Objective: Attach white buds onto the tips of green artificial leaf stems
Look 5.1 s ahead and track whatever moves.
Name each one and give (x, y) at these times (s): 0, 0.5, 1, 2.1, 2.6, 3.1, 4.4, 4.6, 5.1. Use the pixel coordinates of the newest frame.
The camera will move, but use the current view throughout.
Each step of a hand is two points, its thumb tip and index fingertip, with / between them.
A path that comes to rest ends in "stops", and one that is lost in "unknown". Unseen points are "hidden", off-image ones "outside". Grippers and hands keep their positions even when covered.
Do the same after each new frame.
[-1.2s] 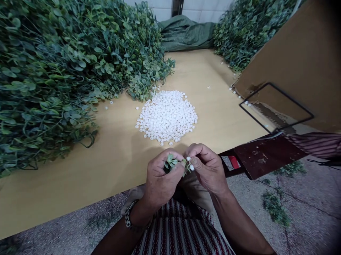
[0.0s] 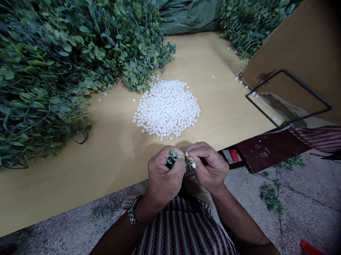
green artificial leaf sprig: (177, 158) (181, 158) (172, 169) (187, 174) (191, 171) (191, 171) (191, 170) (190, 170) hidden
small white bud: (186, 154) (189, 154) (180, 162) (198, 170) (201, 166) (201, 166) (199, 166) (199, 166) hidden
left hand: (180, 156)/(183, 163) (185, 157)/(186, 160) (168, 157)/(174, 163) (189, 158)/(188, 162) (191, 156)/(189, 162) (190, 156)/(189, 162) (185, 155)/(190, 161) (186, 154)/(190, 161) unknown
right hand: (190, 157)/(187, 160) (191, 156)/(189, 160) (192, 148)/(187, 149) (192, 155)/(194, 157) (195, 155)/(196, 157) (194, 154)/(195, 156) (192, 156)/(190, 156) (190, 157)/(188, 157) (218, 148)/(215, 146)

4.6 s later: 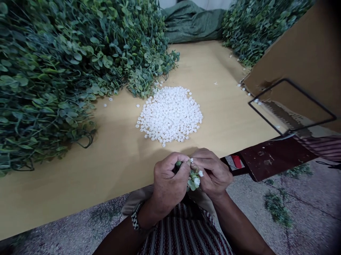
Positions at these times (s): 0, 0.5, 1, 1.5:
right hand: (192, 164)/(190, 164) (220, 156)/(217, 153) (191, 103)/(188, 88) (167, 83)/(162, 84)

